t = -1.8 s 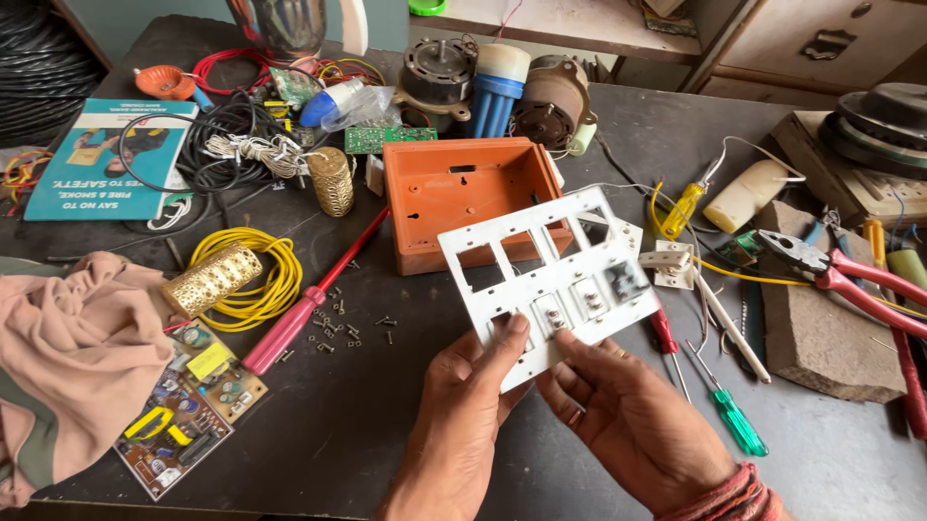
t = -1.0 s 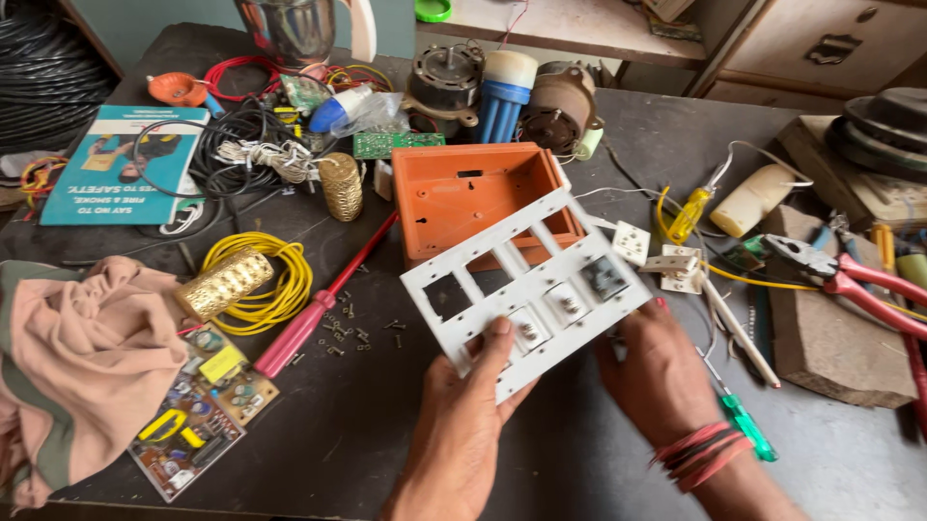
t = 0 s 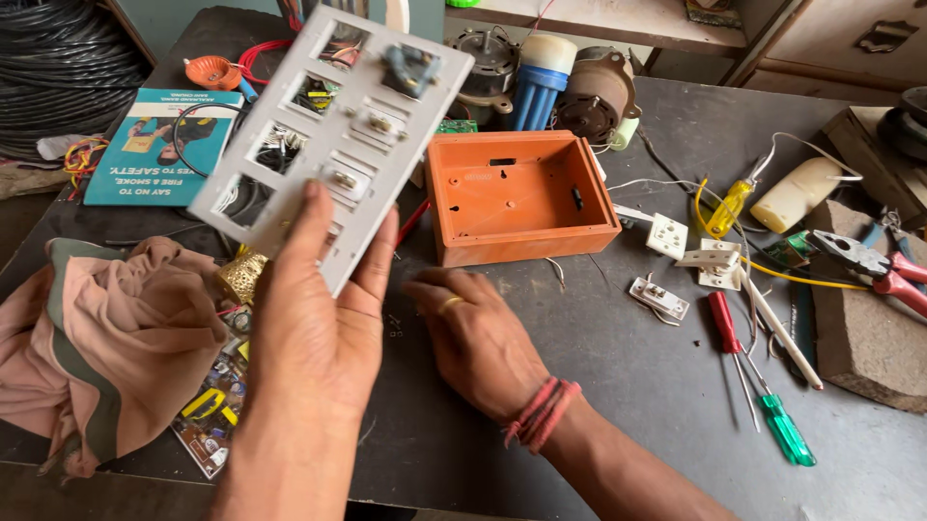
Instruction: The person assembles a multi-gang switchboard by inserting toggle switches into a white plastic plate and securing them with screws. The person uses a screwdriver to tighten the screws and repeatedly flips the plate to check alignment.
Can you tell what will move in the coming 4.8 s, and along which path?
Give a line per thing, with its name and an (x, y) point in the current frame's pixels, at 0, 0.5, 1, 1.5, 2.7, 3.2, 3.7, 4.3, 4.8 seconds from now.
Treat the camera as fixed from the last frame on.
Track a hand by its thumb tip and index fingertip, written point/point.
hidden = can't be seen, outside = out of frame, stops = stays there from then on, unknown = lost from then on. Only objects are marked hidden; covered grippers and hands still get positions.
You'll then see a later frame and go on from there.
white multi-gang switch plate: (330, 149) (323, 154) (417, 198) (529, 298) (610, 279) (556, 289) (578, 292) (594, 294) (628, 292)
bunch of small metal screws and nuts: (467, 319) (547, 325) (629, 331) (705, 342) stops
left hand: (311, 188)/(330, 172) (303, 193)/(312, 175) (403, 236)/(408, 221) (523, 317)/(527, 333) (552, 321)/(575, 317) (540, 344)/(569, 361) (542, 346)/(573, 357) (554, 345)/(582, 355) (554, 330)/(571, 328)
right hand: (427, 317)/(406, 286) (415, 345)/(399, 324) (633, 354)/(615, 331) (739, 348)/(740, 340) (657, 335)/(631, 324) (610, 351)/(613, 311) (606, 350)/(611, 316) (618, 340)/(603, 338) (663, 327)/(617, 326)

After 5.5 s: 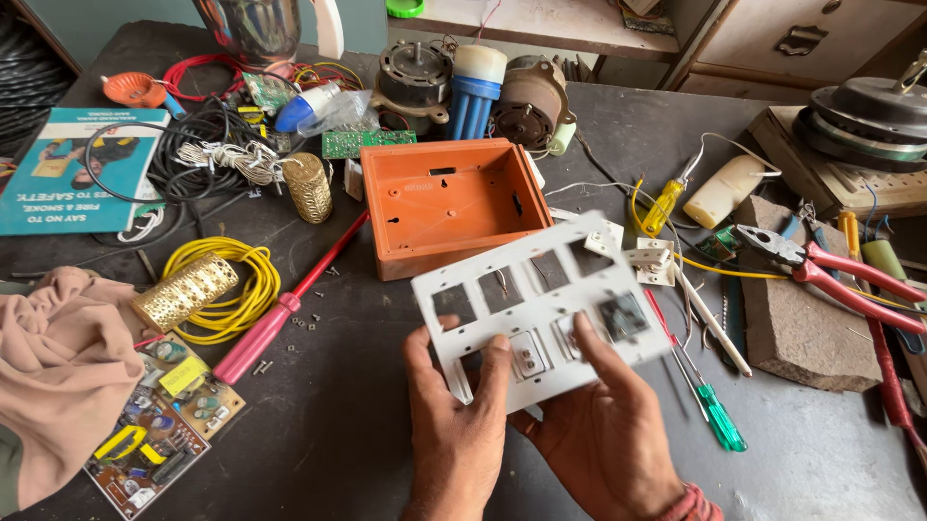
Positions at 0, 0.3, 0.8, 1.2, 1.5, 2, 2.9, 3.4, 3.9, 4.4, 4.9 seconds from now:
white multi-gang switch plate: (539, 313) (543, 317) (539, 323) (540, 321) (543, 323) (517, 327) (507, 325) (504, 326) (507, 332) stops
left hand: (500, 341)/(460, 320) (511, 339)/(493, 325) (503, 341)/(514, 355) (502, 343)/(516, 347) (506, 344)/(519, 349) (482, 344)/(499, 344) (487, 335)/(495, 350) (488, 337)/(493, 354) (491, 344)/(492, 366) (494, 344)/(499, 367) (497, 348)/(501, 373)
right hand: (596, 320)/(520, 311) (560, 322)/(528, 321) (553, 325)/(527, 321) (549, 330)/(526, 325) (553, 331)/(532, 322) (549, 331)/(522, 373) (626, 360)/(625, 349) (634, 346)/(645, 340) (623, 340)/(627, 329) (524, 349)/(519, 329) (521, 353)/(522, 332)

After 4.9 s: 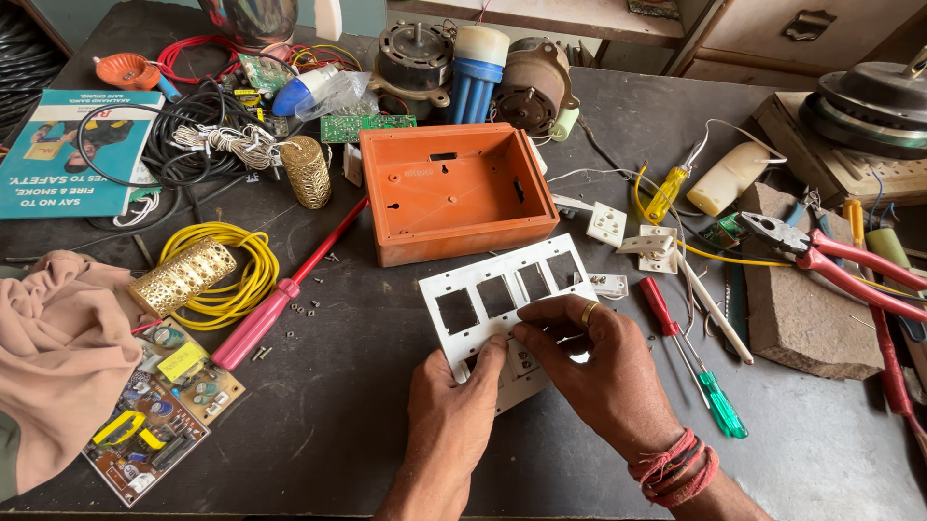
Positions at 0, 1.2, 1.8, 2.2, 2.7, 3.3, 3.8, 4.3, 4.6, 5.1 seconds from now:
right hand: (524, 339)/(525, 318) (550, 343)/(532, 331) (554, 342)/(532, 328) (553, 342)/(535, 329) (550, 342)/(533, 324) (600, 308)/(603, 294) (650, 336)/(657, 329) (640, 325)/(645, 320) (619, 331)/(625, 326) (618, 332)/(626, 326)

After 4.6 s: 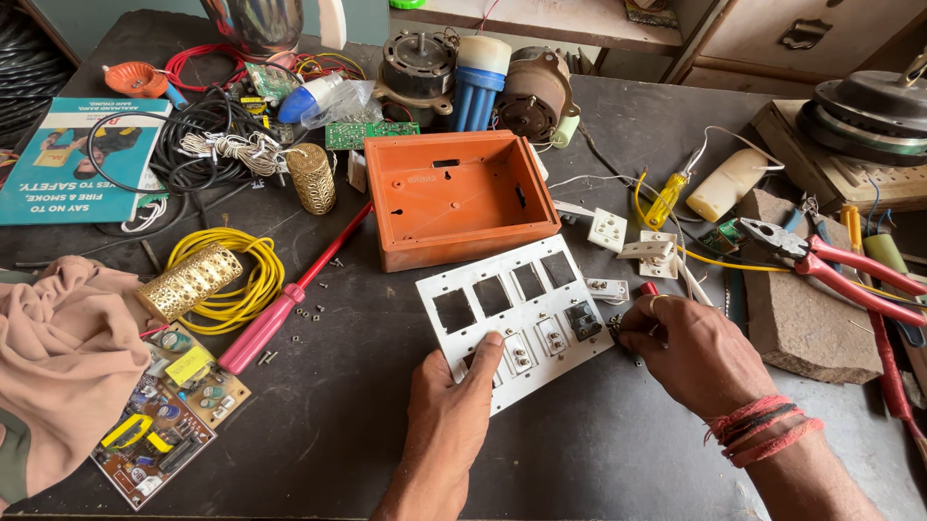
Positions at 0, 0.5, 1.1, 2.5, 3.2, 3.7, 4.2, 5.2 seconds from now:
white multi-gang switch plate: (514, 323) (513, 323) (517, 313) (522, 315) (527, 301) (525, 289) (528, 299) (514, 310)
left hand: (497, 330)/(509, 351) (495, 331)/(507, 353) (473, 322)/(489, 332) (471, 315)/(495, 331) (462, 313)/(481, 319) (456, 308)/(480, 311) (464, 309)/(461, 319) (506, 335)/(496, 359)
right hand: (621, 337)/(627, 332) (620, 338)/(628, 332) (564, 426)/(554, 428) (542, 375)/(526, 354) (545, 360)/(535, 338) (536, 351)/(532, 324) (533, 363)/(525, 351) (543, 352)/(524, 349)

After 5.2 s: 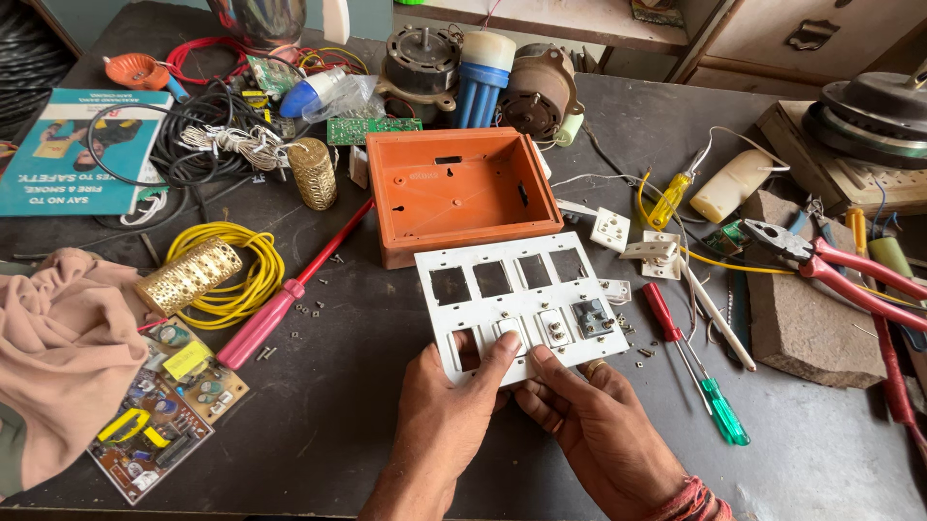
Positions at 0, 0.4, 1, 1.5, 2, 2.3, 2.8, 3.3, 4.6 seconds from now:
right hand: (550, 352)/(531, 349) (549, 353)/(532, 347) (550, 355)/(545, 361) (572, 363)/(587, 390) (651, 321)/(652, 309) (636, 322)/(636, 311) (632, 325)/(624, 310) (623, 325)/(624, 316) (522, 364)/(524, 362)

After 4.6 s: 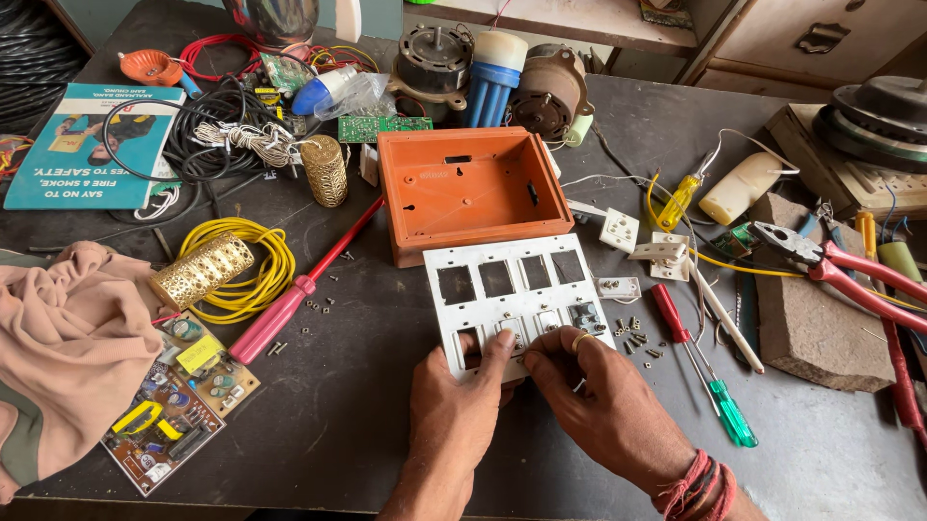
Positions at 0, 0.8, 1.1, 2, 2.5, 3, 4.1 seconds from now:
white multi-gang switch plate: (520, 310) (519, 307) (519, 308) (520, 308) (521, 307) (519, 309) (539, 240)
small white toggle switch: (617, 288) (617, 288) (617, 288) (617, 288) (617, 288) hidden (663, 307)
left hand: (507, 327)/(503, 357) (503, 323)/(502, 351) (504, 322)/(502, 350) (504, 324)/(503, 353) (505, 324)/(501, 353) (506, 323)/(509, 350) (487, 303)/(453, 286)
right hand: (528, 363)/(530, 361) (527, 389)/(528, 367) (527, 386)/(531, 361) (523, 390)/(527, 373) (528, 386)/(529, 373) (619, 320)/(612, 277) (622, 299)/(627, 289)

